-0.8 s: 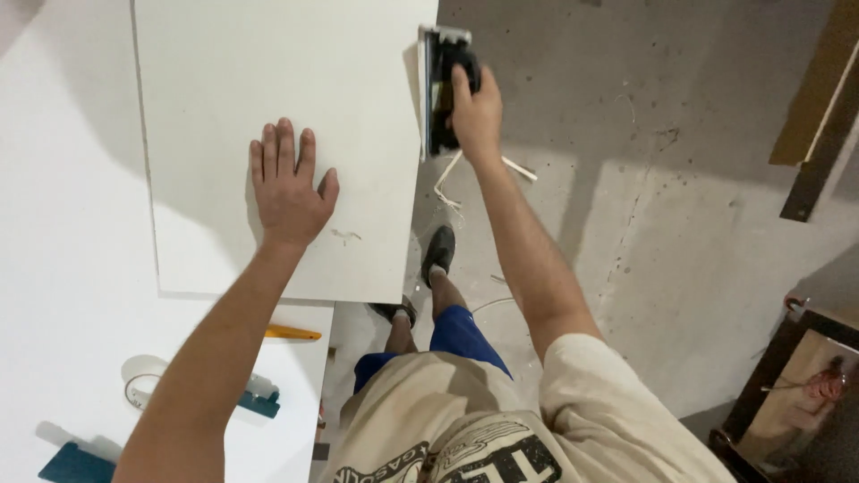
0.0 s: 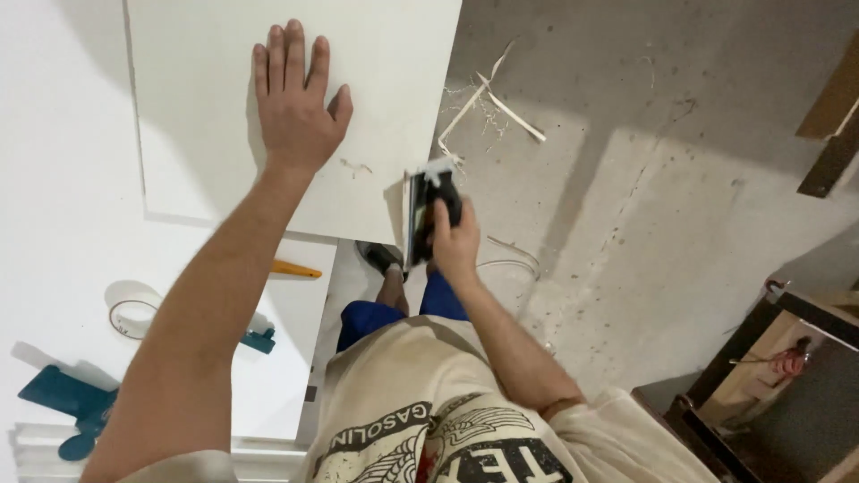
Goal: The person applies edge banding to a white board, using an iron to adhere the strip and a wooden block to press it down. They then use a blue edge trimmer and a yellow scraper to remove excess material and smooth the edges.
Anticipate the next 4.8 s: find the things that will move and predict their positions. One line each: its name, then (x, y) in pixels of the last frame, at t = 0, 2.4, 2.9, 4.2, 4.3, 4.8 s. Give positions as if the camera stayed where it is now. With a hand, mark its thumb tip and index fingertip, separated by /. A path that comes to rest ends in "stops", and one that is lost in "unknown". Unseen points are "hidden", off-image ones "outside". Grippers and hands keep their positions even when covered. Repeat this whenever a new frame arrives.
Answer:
white board: (289, 67) (285, 127) (269, 177) (310, 44) (296, 58) (296, 55)
black sanding block: (429, 215) (372, 308) (237, 412) (240, 405) stops
left hand: (342, 81)/(322, 38) (333, 98)/(318, 65) (316, 339)/(302, 310) (308, 221)/(302, 200) (306, 227)/(296, 207) (351, 226)/(373, 225)
right hand: (445, 184)/(447, 190) (368, 316)/(383, 299) (263, 397)/(263, 379) (430, 250)/(405, 244) (429, 297)/(411, 292) (449, 64)/(424, 36)

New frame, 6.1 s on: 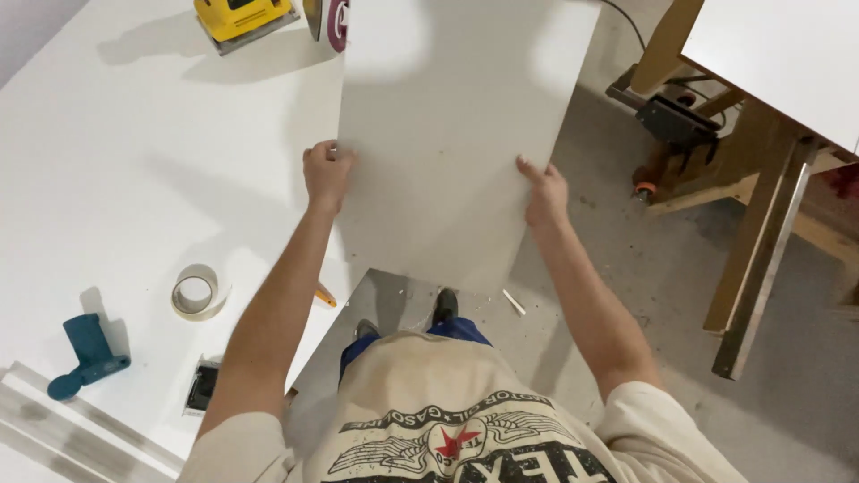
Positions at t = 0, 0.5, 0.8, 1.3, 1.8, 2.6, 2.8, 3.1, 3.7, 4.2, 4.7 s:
white board: (450, 141) (424, 155) (409, 157) (395, 155) (386, 167) (373, 176) stops
yellow scraper: (323, 294) (323, 294) (323, 294) (323, 294) (287, 279) (320, 255) (317, 259) (315, 255) (307, 252) (280, 220) (289, 213)
left hand: (358, 156)/(338, 149) (344, 143)/(325, 137) (340, 141)/(321, 134) (295, 181)/(289, 179) (229, 317)/(231, 332) (277, 238)/(286, 224) (275, 238)/(284, 224) (276, 237)/(287, 225) (277, 239)/(287, 225) (277, 239)/(285, 224) (268, 242)/(286, 224)
right hand: (512, 159)/(524, 159) (469, 175)/(476, 187) (460, 182)/(469, 194) (449, 178)/(465, 196) (312, 295)/(318, 272) (335, 263)/(333, 251) (327, 258)/(332, 255) (328, 257)/(331, 254) (319, 255)/(327, 250) (290, 211)/(300, 212) (299, 188)/(309, 192)

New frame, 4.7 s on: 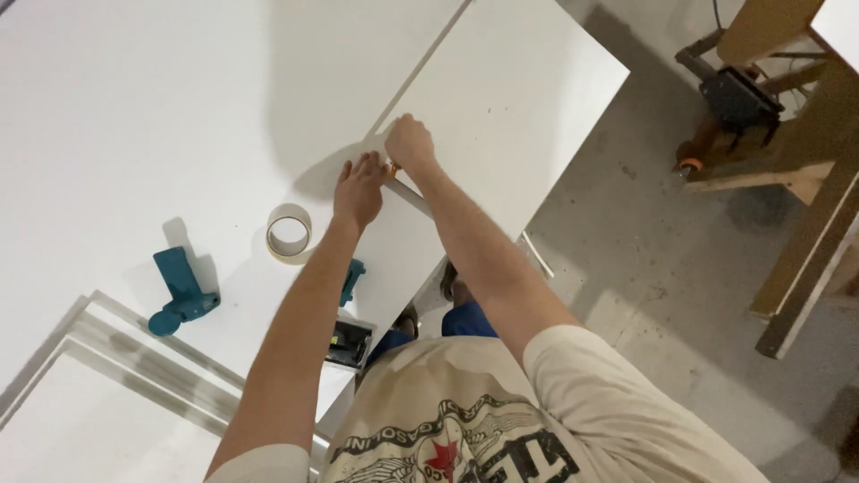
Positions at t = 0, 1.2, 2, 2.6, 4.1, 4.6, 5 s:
white board: (494, 118) (486, 110) (508, 99) (500, 105) (506, 100) (516, 95) (513, 101)
yellow scraper: (397, 150) (406, 169) (468, 135) (472, 145) (538, 107) (421, 96) (423, 69)
left hand: (370, 181)/(386, 162) (360, 181)/(373, 161) (364, 182)/(379, 166) (361, 183)/(376, 168) (374, 182)/(372, 169) (412, 182)/(384, 144) (412, 183)/(384, 146)
right hand: (401, 122)/(407, 127) (397, 170)/(398, 169) (470, 119)/(467, 130) (483, 116)/(481, 127) (542, 100)/(545, 102) (414, 93)/(410, 97) (428, 40)/(426, 53)

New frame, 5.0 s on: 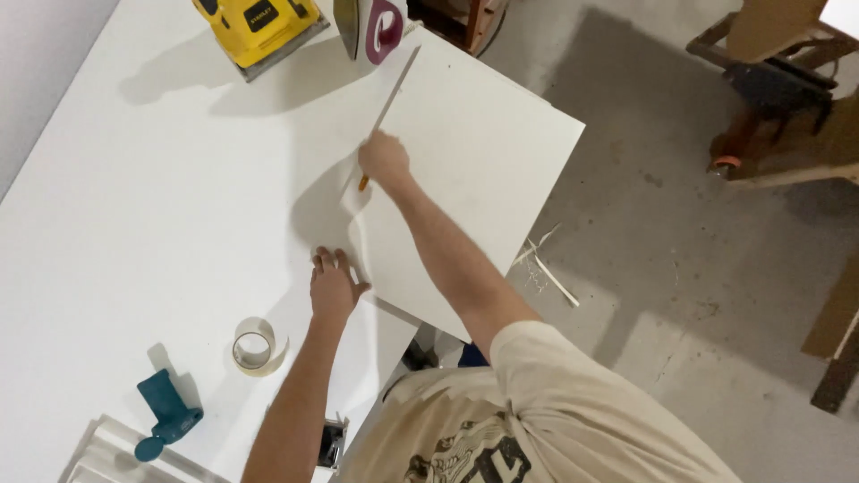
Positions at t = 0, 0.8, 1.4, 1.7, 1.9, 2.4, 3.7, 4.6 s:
white board: (450, 195) (452, 184) (457, 182) (458, 182) (458, 179) (452, 181) (466, 184) (456, 249)
yellow scraper: (369, 164) (389, 125) (437, 97) (437, 87) (437, 83) (457, 114) (554, 137) (484, 346)
right hand: (373, 132)/(376, 142) (388, 99)/(393, 105) (438, 82)/(442, 85) (438, 71)/(440, 77) (439, 70)/(443, 74) (461, 105)/(470, 103) (555, 131)/(559, 133) (481, 361)/(483, 349)

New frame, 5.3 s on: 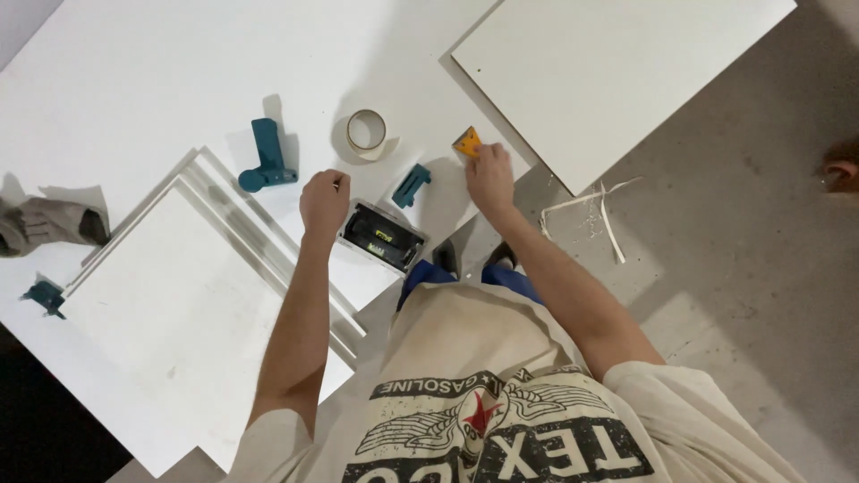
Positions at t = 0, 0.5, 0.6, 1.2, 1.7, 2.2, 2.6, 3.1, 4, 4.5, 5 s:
white board: (617, 54) (617, 54) (617, 54) (644, 59) (663, 25) outside outside (651, 5) (587, 64) stops
yellow scraper: (472, 149) (481, 161) (481, 161) (481, 161) (481, 161) (481, 161) (481, 161) (481, 161) (481, 161) (481, 161) (501, 157)
small teal edge trimmer: (411, 185) (498, 192) (554, 213) (564, 213) (571, 201) (665, 116) (765, 29) (748, 114) (711, 239) (440, 194) (421, 192)
left hand: (346, 177)/(345, 180) (455, 134)/(452, 132) (496, 129)/(494, 120) (567, 124)/(579, 46) (558, 128)/(580, 47) (556, 123)/(587, 52) (558, 121)/(584, 56) (547, 128)/(577, 55) (498, 196)/(489, 147) (414, 208)/(401, 179) (455, 166)/(448, 133)
right hand: (464, 164)/(474, 155) (500, 200)/(520, 168) (555, 212)/(573, 190) (580, 207)/(587, 196) (589, 189)/(600, 179) (688, 99)/(700, 94) (791, 8)/(804, 8) (776, 95)/(775, 95) (752, 218)/(732, 228) (439, 201)/(443, 172) (491, 170)/(502, 171)

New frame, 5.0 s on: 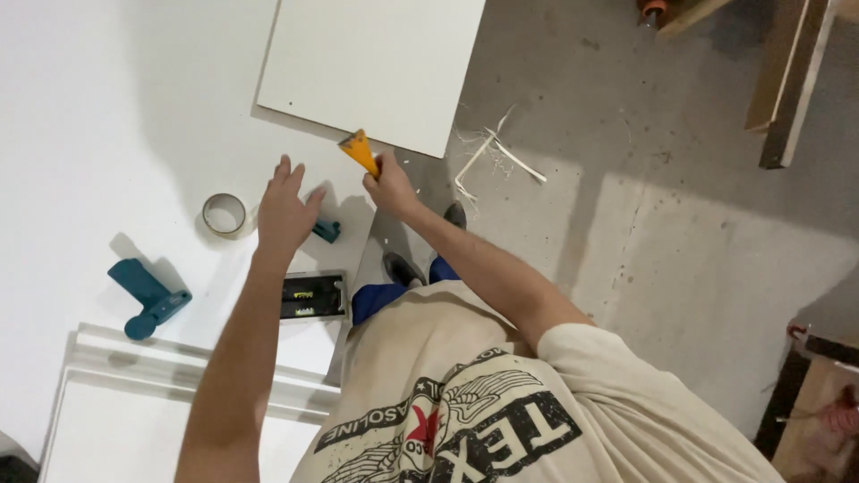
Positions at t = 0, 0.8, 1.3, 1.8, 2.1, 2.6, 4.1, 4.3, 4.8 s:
white board: (373, 40) (375, 28) (378, 17) outside outside outside (390, 10) stops
yellow scraper: (364, 156) (432, 166) (450, 128) (468, 63) (484, 16) outside (608, 60) (562, 133) (332, 164)
left hand: (323, 188)/(300, 164) (374, 114)/(346, 58) (374, 113)/(349, 59) (376, 110)/(351, 58) (378, 108)/(352, 58) (378, 107)/(352, 60) (594, 22)/(584, 23) (600, 70)/(607, 9) (437, 254)/(431, 267)
right hand: (362, 171)/(374, 167) (428, 171)/(418, 177) (446, 131)/(437, 139) (464, 72)/(456, 81) (478, 30)/(469, 42) outside (586, 91)/(574, 98) (543, 153)/(545, 148) (347, 171)/(345, 153)

